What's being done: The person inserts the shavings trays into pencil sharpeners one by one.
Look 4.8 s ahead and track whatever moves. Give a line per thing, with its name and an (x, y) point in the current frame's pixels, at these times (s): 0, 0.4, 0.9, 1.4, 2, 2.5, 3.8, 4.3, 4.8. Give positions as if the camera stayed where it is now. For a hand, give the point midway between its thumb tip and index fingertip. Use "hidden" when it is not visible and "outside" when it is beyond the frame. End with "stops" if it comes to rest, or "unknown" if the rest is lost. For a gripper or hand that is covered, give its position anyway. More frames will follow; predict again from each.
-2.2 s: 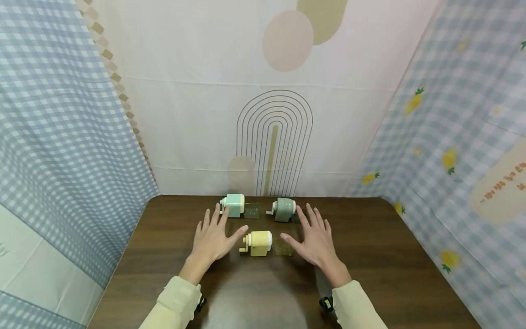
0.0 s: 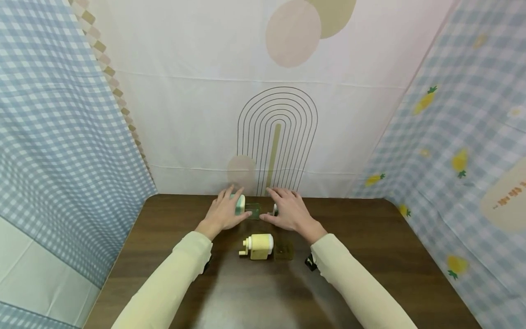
right hand: (265, 202) (261, 203) (260, 205) (257, 208) (256, 209) (256, 211) (253, 209) stops

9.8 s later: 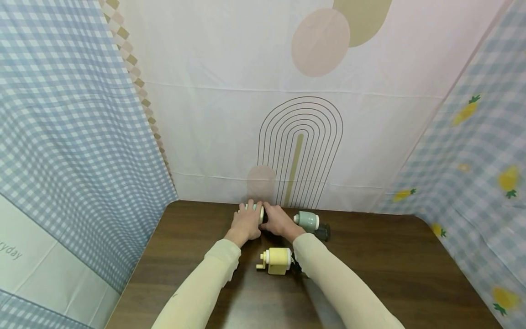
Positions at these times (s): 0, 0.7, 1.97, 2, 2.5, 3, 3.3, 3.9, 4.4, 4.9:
left hand: (262, 215) (263, 215) (273, 206) (273, 206) unknown
right hand: (261, 214) (262, 214) (289, 209) (289, 209) (294, 209) (303, 214) (310, 215) (319, 221) (323, 226) (324, 230)

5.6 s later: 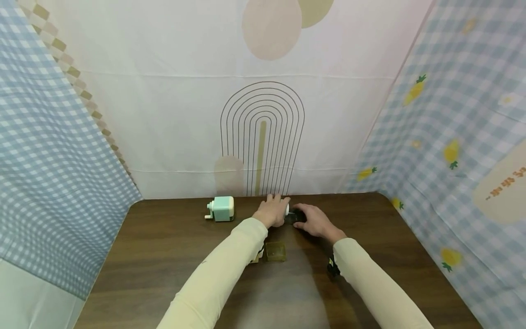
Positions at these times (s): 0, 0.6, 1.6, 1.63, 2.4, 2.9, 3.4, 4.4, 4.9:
right hand: (295, 215) (292, 214) (290, 212) (289, 212) (285, 213) stops

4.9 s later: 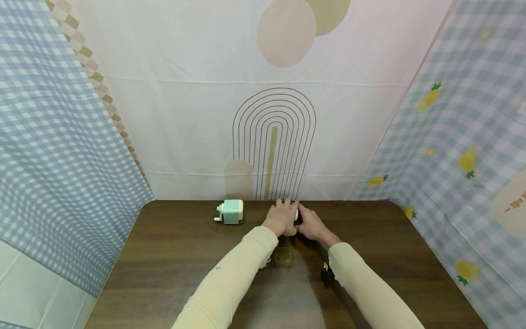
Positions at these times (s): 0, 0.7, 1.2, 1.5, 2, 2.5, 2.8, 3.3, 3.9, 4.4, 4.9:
left hand: (298, 213) (300, 210) (294, 200) (280, 192) (257, 196) unknown
right hand: (294, 214) (294, 214) (291, 208) (290, 202) (288, 199) (290, 201) (291, 203) (292, 217) (288, 242) (288, 252) (290, 254)

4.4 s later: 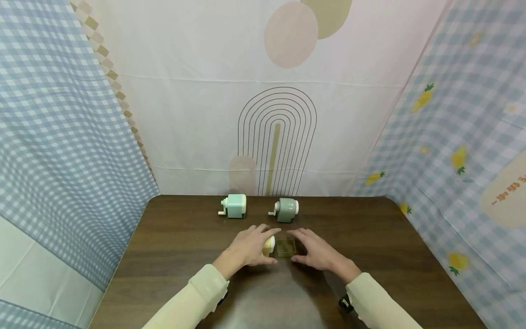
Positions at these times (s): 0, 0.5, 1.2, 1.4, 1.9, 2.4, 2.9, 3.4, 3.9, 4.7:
right hand: (290, 244) (291, 246) (284, 247) (282, 245) (278, 244) (276, 243) (275, 243) stops

